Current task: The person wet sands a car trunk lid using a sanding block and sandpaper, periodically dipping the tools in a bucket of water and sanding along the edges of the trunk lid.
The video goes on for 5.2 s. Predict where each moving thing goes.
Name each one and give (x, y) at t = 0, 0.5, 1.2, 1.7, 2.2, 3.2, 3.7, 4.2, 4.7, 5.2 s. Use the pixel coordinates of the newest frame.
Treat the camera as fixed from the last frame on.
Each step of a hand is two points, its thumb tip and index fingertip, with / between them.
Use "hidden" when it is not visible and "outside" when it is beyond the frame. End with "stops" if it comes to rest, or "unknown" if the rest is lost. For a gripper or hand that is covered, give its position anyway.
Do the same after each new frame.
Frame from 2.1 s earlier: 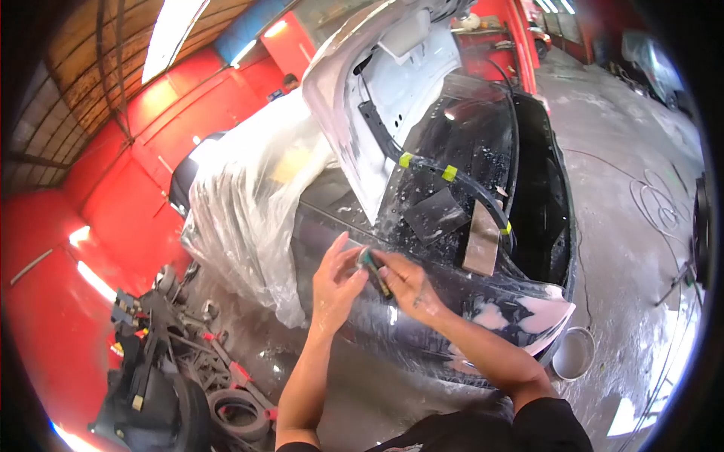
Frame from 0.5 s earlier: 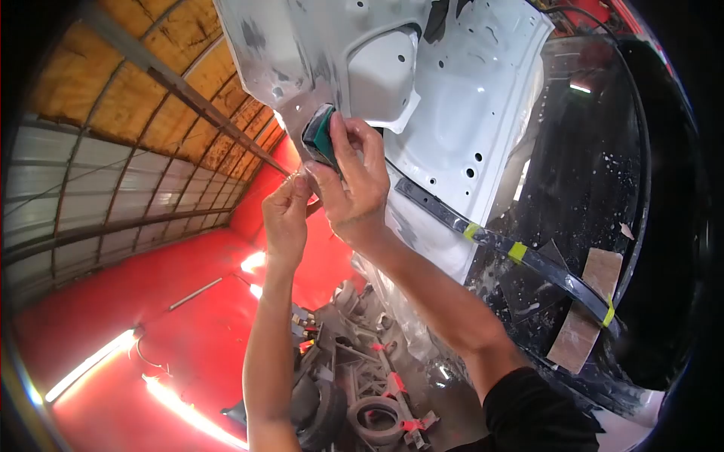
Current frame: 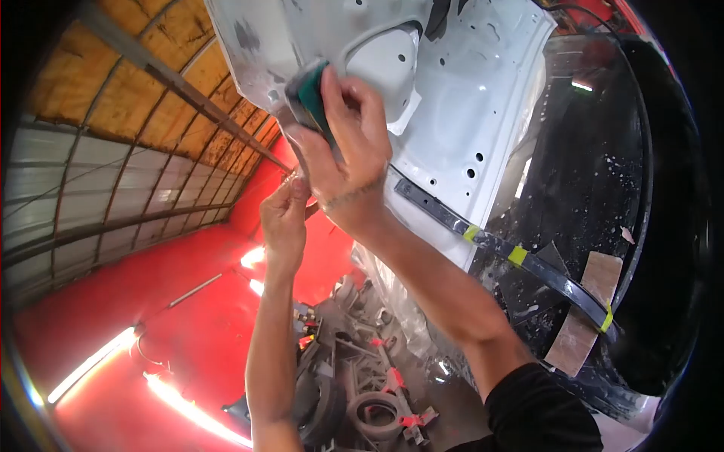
green sanding block wrapped in sandpaper: (312, 99) (310, 119) (307, 101) (315, 141) (311, 126) (319, 150) (298, 86) (306, 149) (355, 210) (331, 117)
left hand: (298, 180)/(317, 178) (297, 176)/(316, 174) (297, 179)/(317, 177) (299, 176)/(316, 175) (300, 177)/(317, 176) (301, 178)/(318, 177) (297, 178)/(317, 176) (305, 178)/(321, 181) (298, 176)/(318, 174) (325, 192)/(317, 166)
right hand: (300, 131)/(329, 77) (306, 142)/(328, 86) (298, 131)/(324, 79) (307, 157)/(326, 111) (306, 140)/(326, 93) (307, 169)/(325, 123) (296, 129)/(313, 77) (297, 163)/(312, 112) (356, 230)/(355, 192) (350, 135)/(309, 125)

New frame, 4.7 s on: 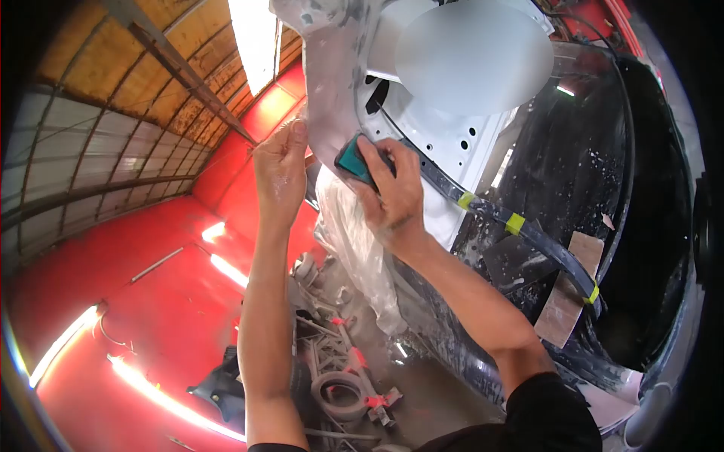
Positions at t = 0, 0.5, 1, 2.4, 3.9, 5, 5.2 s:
green sanding block wrapped in sandpaper: (358, 160) (358, 55) (341, 148) (360, 68) (346, 136) (341, 129) (343, 148)
left hand: (300, 119)/(317, 122) (323, 142)/(314, 116) (315, 149)/(315, 118) (396, 198)/(382, 175) (406, 201)/(398, 186) (406, 203)/(401, 191) (406, 204)/(401, 194)
right hand: (355, 183)/(362, 141) (369, 79)/(335, 58) (353, 166)/(325, 152) (370, 82)/(337, 59) (371, 151)/(332, 141) (372, 136)/(328, 136) (370, 156)/(332, 152)

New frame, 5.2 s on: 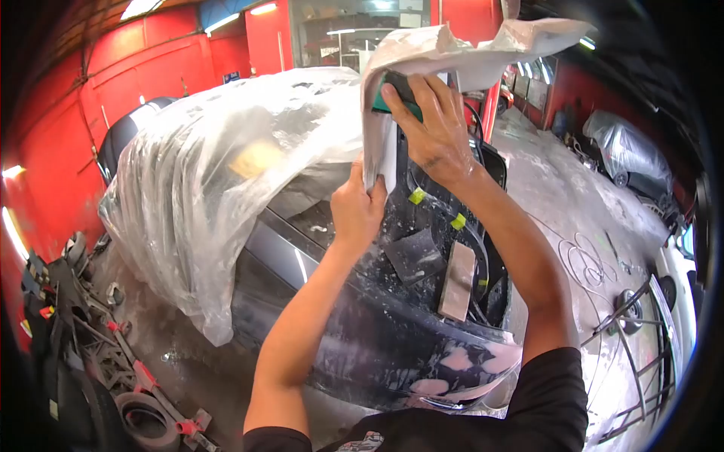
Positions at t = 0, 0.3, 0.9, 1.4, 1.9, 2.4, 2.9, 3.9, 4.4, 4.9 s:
green sanding block wrapped in sandpaper: (397, 96) (412, 92) (400, 91) (411, 87) (430, 89) (440, 84) (399, 88) (428, 86) (410, 84) (447, 82)
right hand: (412, 120)/(389, 91) (420, 114)/(402, 84) (425, 115)/(400, 87) (432, 112)/(401, 84) (437, 111)/(411, 81) (454, 107)/(431, 77) (417, 114)/(393, 87) (453, 107)/(425, 83) (429, 108)/(405, 84) (459, 107)/(433, 78)

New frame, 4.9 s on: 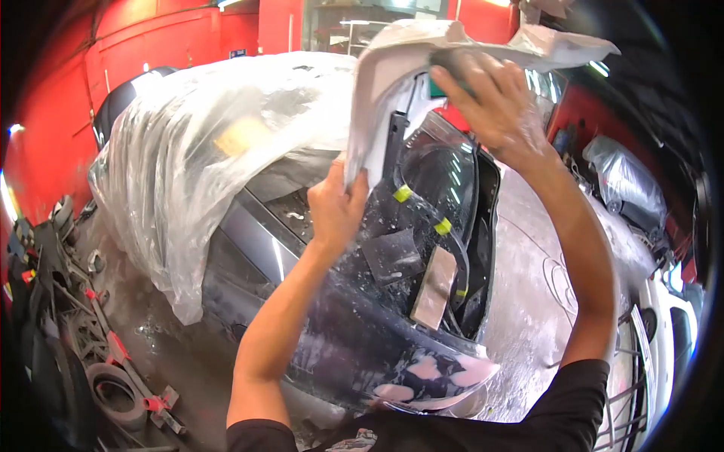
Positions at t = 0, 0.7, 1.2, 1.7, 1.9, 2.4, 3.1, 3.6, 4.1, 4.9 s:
green sanding block wrapped in sandpaper: (448, 73) (422, 76) (488, 165) (455, 238) (459, 240) (486, 274) (490, 326) (494, 367) (515, 365) (506, 396)
left hand: (360, 172)/(351, 156) (359, 171)/(348, 152) (361, 175)/(344, 146) (434, 116)/(436, 66) (411, 136)/(398, 83) (437, 121)/(422, 60) (321, 108)/(374, 73) (316, 240)/(350, 211) (317, 215)/(355, 172) (495, 403)/(493, 404)
right hand: (458, 103)/(432, 66) (422, 110)/(404, 74) (482, 187)/(491, 156) (451, 255)/(461, 230) (455, 258)/(465, 232) (485, 289)/(492, 267) (489, 340)/(497, 318) (491, 378)/(498, 360) (513, 374)/(520, 357) (509, 393)/(506, 393)

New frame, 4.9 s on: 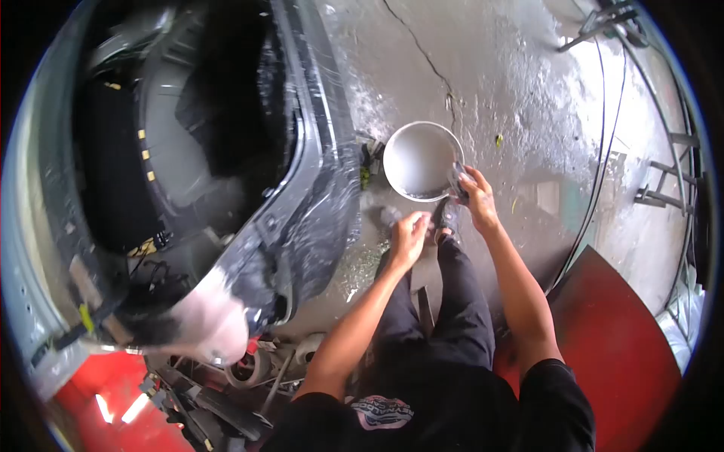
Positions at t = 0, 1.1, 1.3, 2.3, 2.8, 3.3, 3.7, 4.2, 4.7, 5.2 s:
green sanding block wrapped in sandpaper: (458, 181) (423, 170) (448, 165) (500, 179) (463, 211) (455, 170) (450, 163) (333, 137) (64, 407) hidden
left hand: (427, 220)/(429, 215) (411, 150)/(426, 160) (428, 146)/(432, 154) unknown
right hand: (460, 178)/(461, 169) (426, 180)/(423, 172) (439, 165)/(431, 156) (489, 182)/(498, 164) (446, 215)/(458, 198) (448, 178)/(454, 155) (441, 172)/(453, 138) (312, 158)/(327, 98) (68, 401)/(67, 412) unknown

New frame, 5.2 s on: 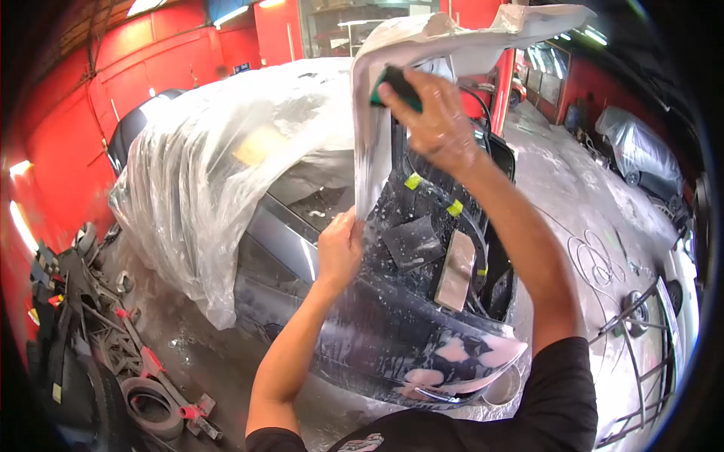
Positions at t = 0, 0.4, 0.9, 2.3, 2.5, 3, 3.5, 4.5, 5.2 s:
green sanding block wrapped in sandpaper: (395, 89) (427, 69) (390, 87) (453, 57) (412, 72) (438, 59) (422, 68) (399, 77) (382, 94)
left hand: (360, 223)/(361, 206) (359, 223)/(360, 206) (358, 224)/(360, 210) (352, 225)/(350, 226) (356, 225)/(354, 226) (356, 224)/(357, 221) (354, 225)/(353, 223) stops
right hand: (409, 113)/(384, 90) (429, 91)/(408, 65) (389, 105)/(380, 87) (442, 76)/(446, 58) (412, 93)/(407, 77) (427, 74)/(434, 53) (415, 88)/(416, 66) (398, 102)/(392, 75) (383, 117)/(372, 94)

